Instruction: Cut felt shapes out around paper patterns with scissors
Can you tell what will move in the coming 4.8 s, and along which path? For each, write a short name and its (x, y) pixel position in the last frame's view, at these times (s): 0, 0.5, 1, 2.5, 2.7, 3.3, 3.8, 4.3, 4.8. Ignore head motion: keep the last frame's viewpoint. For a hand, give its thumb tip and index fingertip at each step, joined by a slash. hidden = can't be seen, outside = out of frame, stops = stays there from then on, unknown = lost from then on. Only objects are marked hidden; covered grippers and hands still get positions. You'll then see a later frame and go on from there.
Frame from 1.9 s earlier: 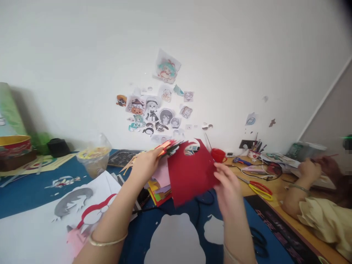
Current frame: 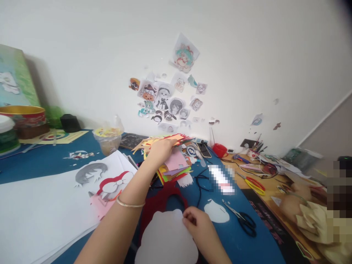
white scalloped paper pattern: (167, 242) (186, 195) (186, 208) (173, 220) stops
stack of colored felt sheets: (168, 144) (169, 140) (169, 138) (175, 143) (176, 140) (175, 136) (176, 141) (174, 133) (177, 143)
left hand: (173, 147)/(177, 142) (170, 142)/(174, 138) (169, 141)/(173, 137) (180, 150)/(178, 144) (175, 142)/(174, 139) (173, 138)/(173, 137) (173, 147)/(176, 140) (167, 139)/(168, 136) (174, 148)/(172, 144)
right hand: (186, 220)/(182, 221) (201, 186)/(202, 187) (202, 191)/(201, 192) (186, 155)/(187, 146) (187, 157)/(190, 151) (183, 160)/(183, 155) (184, 151)/(182, 143) (187, 158)/(185, 157) (181, 156)/(179, 150)

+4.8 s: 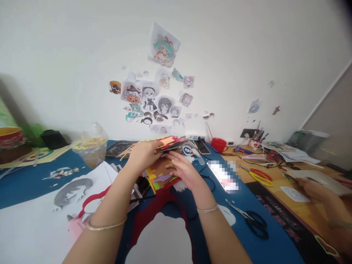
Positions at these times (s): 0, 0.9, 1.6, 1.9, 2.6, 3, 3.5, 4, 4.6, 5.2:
stack of colored felt sheets: (166, 145) (161, 136) (163, 137) (163, 136) (168, 146) (168, 141) (166, 140) (168, 143) (162, 132) (160, 129)
light gray felt sheet: hidden hidden hidden hidden hidden hidden hidden (159, 164) (160, 158) (160, 157)
left hand: (163, 151)/(162, 147) (155, 142)/(157, 138) (155, 143)/(158, 137) (155, 142)/(157, 137) (166, 152)/(164, 148) (164, 148)/(159, 146) (162, 146)/(159, 144) (162, 151)/(162, 145) (148, 140)/(152, 133) (146, 138)/(150, 130)
right hand: (171, 160)/(169, 153) (177, 162)/(177, 157) (184, 155)/(185, 150) (182, 165)/(180, 161) (176, 155)/(175, 153) (180, 160)/(182, 155) (179, 162)/(176, 160) (173, 156)/(171, 146) (172, 166)/(168, 163) (176, 158)/(173, 154)

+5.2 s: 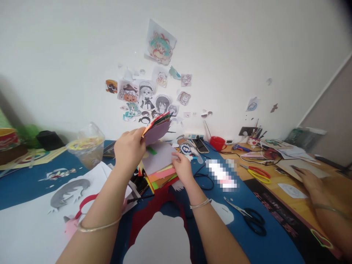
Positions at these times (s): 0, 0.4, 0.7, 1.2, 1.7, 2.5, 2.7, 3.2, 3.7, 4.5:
white scalloped paper pattern: (158, 242) (158, 242) (158, 242) (158, 242) (158, 242) (158, 242) (158, 242) (158, 242) (158, 242) (156, 194)
stack of colored felt sheets: (156, 128) (151, 123) (147, 119) (142, 117) (147, 119) (157, 155) (155, 159) (151, 186) stops
light gray felt sheet: (157, 156) (165, 152) (166, 150) (157, 149) (182, 143) (204, 130) (191, 132) (154, 139) (141, 131) (145, 147)
left hand: (143, 137)/(147, 129) (138, 134)/(139, 124) (135, 132)/(134, 121) (130, 132)/(128, 119) (135, 135)/(135, 122) (164, 167)/(167, 160) (171, 159)/(170, 156) (149, 135)/(145, 145) (136, 133)/(126, 142) (142, 141)/(131, 149)
right hand: (174, 157)/(171, 153) (182, 156)/(176, 146) (181, 155)/(175, 146) (171, 161)/(161, 156) (195, 148)/(196, 141) (216, 146)/(222, 141) (210, 146)/(215, 140) (176, 154)/(177, 146) (158, 188)/(155, 190) (172, 165)/(174, 164)

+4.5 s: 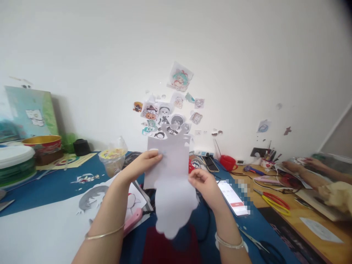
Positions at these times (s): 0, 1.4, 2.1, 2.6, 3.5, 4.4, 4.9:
white scalloped paper pattern: (175, 205) (182, 173) (185, 174) (184, 171) (185, 170) (185, 170) (188, 169)
light gray felt sheet: (167, 161) (178, 162) (180, 164) stops
left hand: (165, 156)/(155, 162) (174, 156)/(170, 165) (177, 159)/(173, 168) (176, 157)/(173, 165) (177, 157)/(173, 166) (177, 157)/(171, 167) (179, 162)/(171, 168)
right hand: (188, 180)/(189, 180) (203, 164)/(202, 163) (204, 164)/(202, 165) (199, 166)/(195, 164) (203, 165)/(200, 170) (202, 166)/(202, 174) (202, 165)/(200, 167)

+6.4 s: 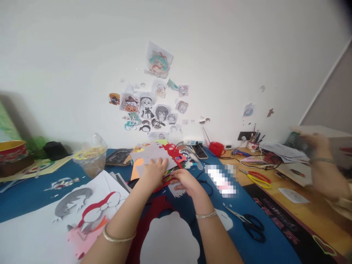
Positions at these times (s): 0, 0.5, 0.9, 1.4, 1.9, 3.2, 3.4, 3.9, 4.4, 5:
stack of colored felt sheets: (162, 163) (165, 158) (166, 153) (164, 146) (162, 147) (163, 151) (161, 152) (162, 154) (163, 153) (159, 142)
light gray felt sheet: (154, 157) (153, 154) (154, 145) (151, 140) (149, 141) (151, 143) (149, 144) (151, 145) (150, 145) hidden
left hand: (160, 182)/(166, 165) (161, 173)/(166, 161) (157, 158)/(164, 153) (152, 153)/(158, 144) (151, 153)/(157, 144) (153, 154)/(159, 146) (152, 155)/(159, 147) (154, 157)/(161, 151) (159, 160)/(160, 152) (145, 152)/(149, 139)
right hand: (171, 176)/(170, 175) (175, 168)/(175, 166) (174, 167)/(175, 163) (171, 171)/(171, 170) (176, 164)/(176, 162) unknown

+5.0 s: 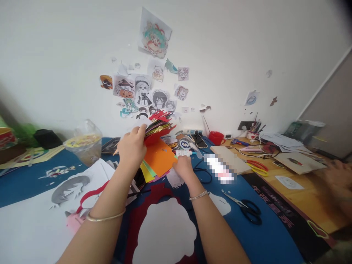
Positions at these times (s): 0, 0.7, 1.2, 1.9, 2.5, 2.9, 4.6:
stack of colored felt sheets: (157, 128) (153, 125) (151, 123) (145, 120) (145, 120) (146, 120) (145, 171)
bright orange felt sheet: (160, 158) (159, 157) (158, 158) (162, 147) (177, 140) (175, 139) (170, 140)
left hand: (141, 139)/(146, 126) (137, 138)/(140, 123) (137, 137)/(137, 122) (132, 133)/(130, 117) (131, 134)/(129, 117) (132, 135)/(130, 118) (151, 136)/(160, 136)
right hand: (174, 159)/(175, 156) (172, 163)/(177, 160) (172, 161)/(174, 159) (178, 152)/(179, 148) (190, 149)/(187, 143) (190, 149)/(187, 143) (205, 140)/(207, 137)

